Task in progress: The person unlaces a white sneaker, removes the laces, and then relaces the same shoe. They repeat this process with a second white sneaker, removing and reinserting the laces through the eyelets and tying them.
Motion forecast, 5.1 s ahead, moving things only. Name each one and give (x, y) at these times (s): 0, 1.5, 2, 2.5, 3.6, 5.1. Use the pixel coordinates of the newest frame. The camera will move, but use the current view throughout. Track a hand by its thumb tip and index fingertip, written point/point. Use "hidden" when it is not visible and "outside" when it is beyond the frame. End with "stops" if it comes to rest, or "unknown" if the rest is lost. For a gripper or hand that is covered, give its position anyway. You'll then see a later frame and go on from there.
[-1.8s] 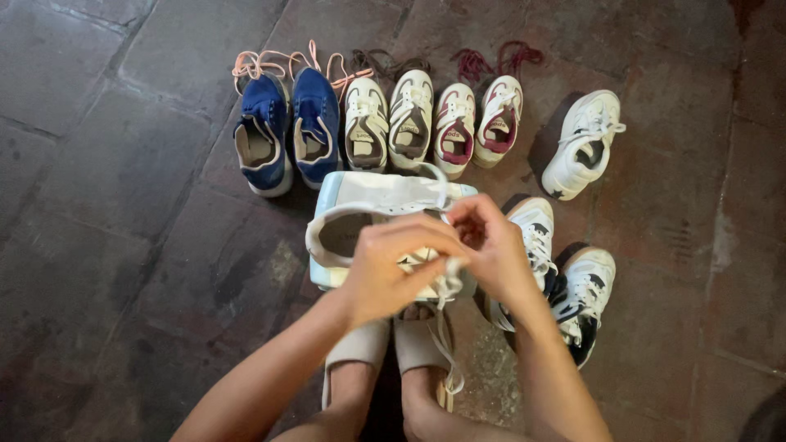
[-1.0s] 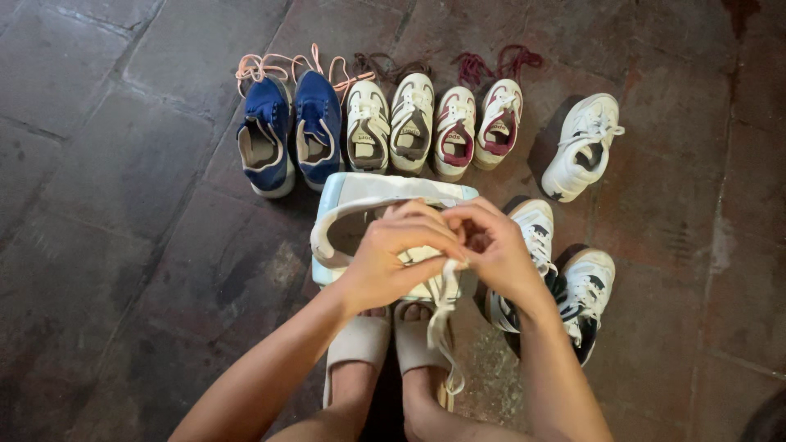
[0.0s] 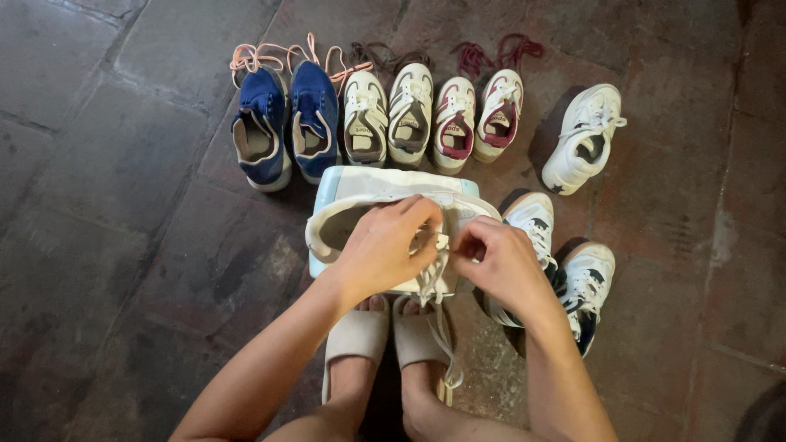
white shoelace: (434, 273) (445, 249) (444, 249) (461, 250) (583, 239) (570, 126)
left hand: (434, 245)/(434, 222) (449, 185)/(455, 180) (455, 191)/(464, 181) (464, 232)/(455, 229) (470, 327)/(462, 318) unknown
right hand: (453, 262)/(460, 251) (461, 220)/(464, 220) (462, 225)/(456, 207) (490, 207)/(506, 218) (651, 218)/(639, 216) (574, 197)/(581, 187)

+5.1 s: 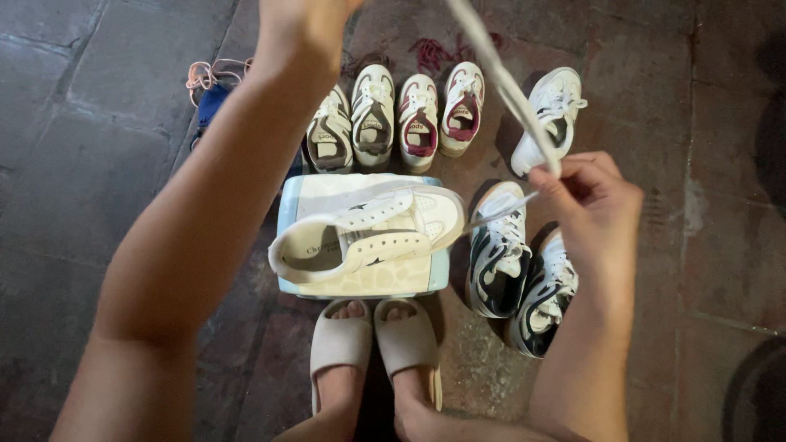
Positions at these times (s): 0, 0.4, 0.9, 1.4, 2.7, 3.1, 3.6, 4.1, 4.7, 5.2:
white sneaker with black star: (366, 233) (366, 233) (366, 233) (366, 233) (366, 233) (366, 233) (383, 220) (387, 220) (518, 126) (499, 122)
white shoelace: (518, 104) (544, 148) (561, 159) (600, 60) (509, 70) (535, 46) stops
right hand: (534, 174)/(540, 165) (543, 128)/(551, 121) (613, 186)/(629, 162) (586, 60)/(589, 45) (521, 68)/(532, 53) (484, 97)/(485, 97) (475, 192)/(469, 201) (487, 204)/(479, 196) (511, 155)/(541, 130) (526, 132)/(536, 114)

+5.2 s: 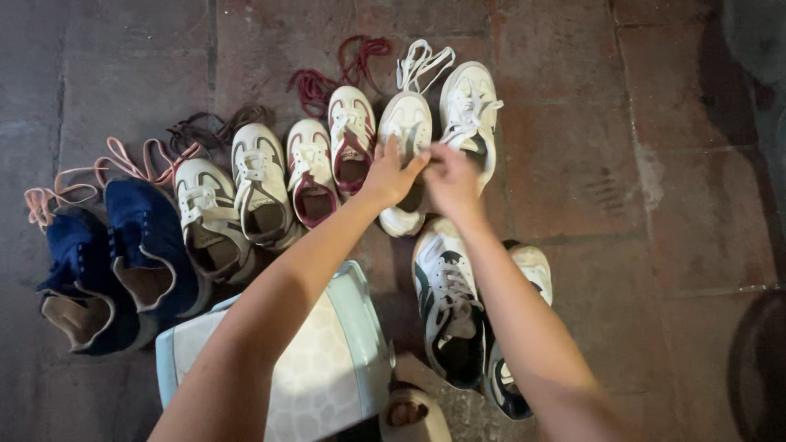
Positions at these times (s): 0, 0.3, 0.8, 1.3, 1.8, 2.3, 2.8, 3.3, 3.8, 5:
white sneaker with black star: (468, 125) (472, 135) (491, 119) (319, 322) (267, 401) (275, 384) (276, 382) (274, 385) (281, 372) (290, 365)
white shoelace: (472, 117) (472, 117) (509, 89) (314, 286) (278, 342) (293, 334) (294, 349) (223, 418) outside (291, 372)
left hand: (426, 156)/(387, 132) (431, 168)/(403, 145) (419, 163)/(407, 144) (295, 344)/(294, 267) (261, 398)/(261, 345) (292, 364)/(280, 352) (284, 364)/(283, 352) (212, 402)/(215, 400) outside (280, 399)/(278, 376)
right hand: (440, 163)/(445, 137) (486, 160)/(511, 140) (526, 131)/(528, 131) (355, 339)/(367, 311) (318, 337)/(278, 315) (320, 330)/(299, 320) (316, 326)/(314, 318) (280, 403)/(267, 364) (292, 388)/(286, 361) (314, 374)/(317, 362)

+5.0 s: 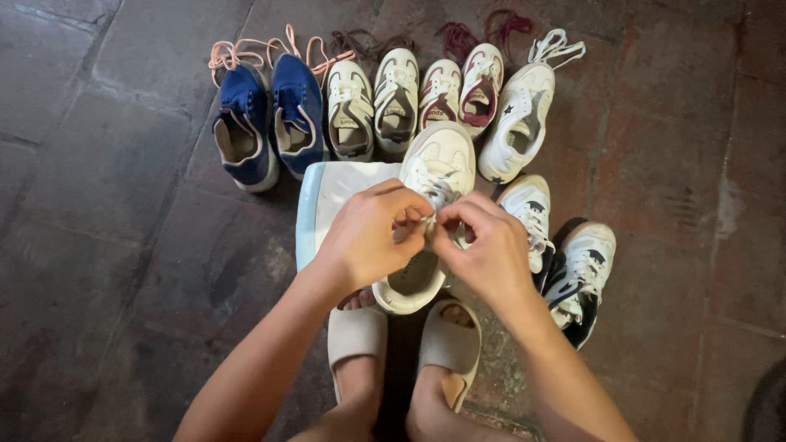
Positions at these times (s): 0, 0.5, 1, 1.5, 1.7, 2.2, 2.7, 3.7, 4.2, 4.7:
white shoelace: (434, 215) (436, 208) (467, 204) (431, 211) (429, 201) (429, 209) (424, 211) (410, 215) (408, 216) (407, 208)
left hand: (419, 232)/(424, 213) (426, 229)/(435, 202) (429, 235)/(436, 209) (330, 141)/(312, 113) (383, 185)/(365, 143) (407, 231)/(403, 209) (404, 231)/(402, 201) (398, 220)/(387, 212) stops
right hand: (439, 231)/(444, 224) (440, 226)/(448, 220) (518, 172)/(531, 157) (589, 174)/(620, 155) (513, 192)/(538, 159) (446, 236)/(453, 190) (435, 242)/(440, 214) (420, 251)/(434, 239) (423, 271)/(432, 263) (416, 243)/(423, 236)

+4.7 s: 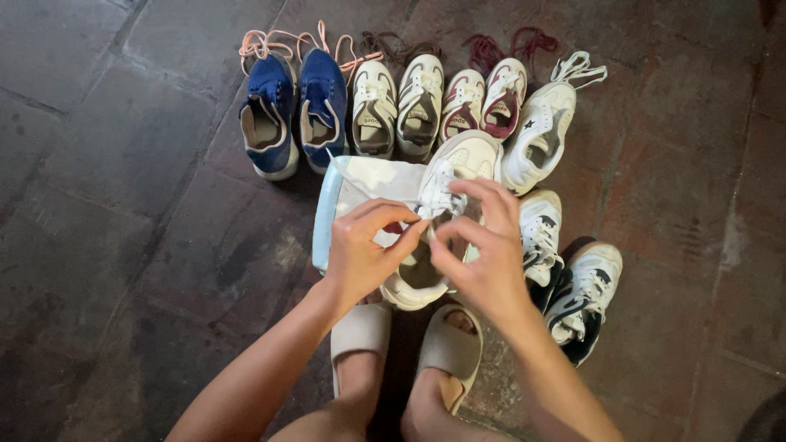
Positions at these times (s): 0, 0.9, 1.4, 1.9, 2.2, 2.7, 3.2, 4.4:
white shoelace: (432, 214) (446, 230) (459, 234) (450, 221) (447, 252) (456, 228) stops
left hand: (420, 226)/(413, 216) (439, 243)/(431, 228) (420, 212)/(414, 203) (417, 217)/(414, 208) (418, 220)/(421, 204) (430, 235)/(439, 219) (444, 234)/(449, 220) (454, 233)/(447, 220)
right hand: (437, 249)/(446, 243) (452, 242)/(447, 227) (500, 235)/(505, 229) (434, 250)/(434, 243) (457, 314)/(461, 306) (471, 240)/(477, 228) (457, 242)/(481, 221) (470, 236)/(471, 236)

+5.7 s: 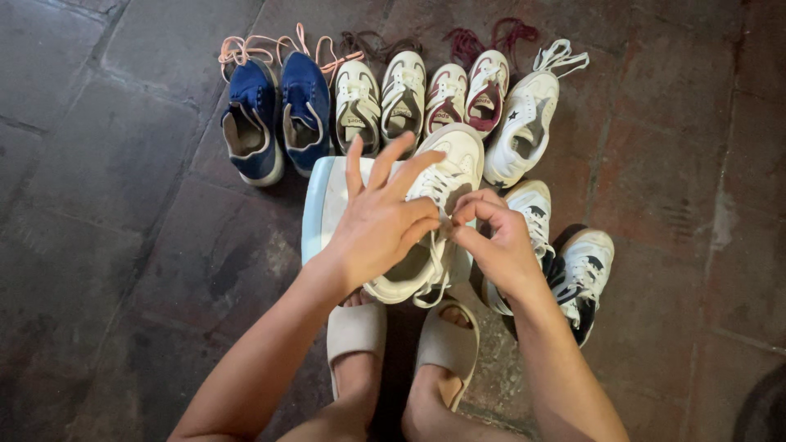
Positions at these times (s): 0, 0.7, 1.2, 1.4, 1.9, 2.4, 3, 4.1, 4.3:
white shoelace: (443, 223) (439, 222) (442, 235) (464, 218) (479, 233) (431, 204) (420, 198) (438, 184) (435, 187)
left hand: (432, 229)/(426, 224) (411, 213)/(401, 198) (438, 238)/(435, 226) (416, 198)/(417, 187) (420, 204)/(415, 202) (415, 193)/(415, 183) (406, 198)/(405, 181) (424, 190)/(419, 185) (439, 158)/(438, 154)
right hand: (453, 233)/(460, 232) (450, 233)/(458, 231) (443, 245)/(444, 208) (548, 204)/(559, 193) (592, 185)/(585, 180) (432, 205)/(434, 190) (428, 206)/(428, 196) (460, 172)/(457, 167) (431, 201)/(431, 193)

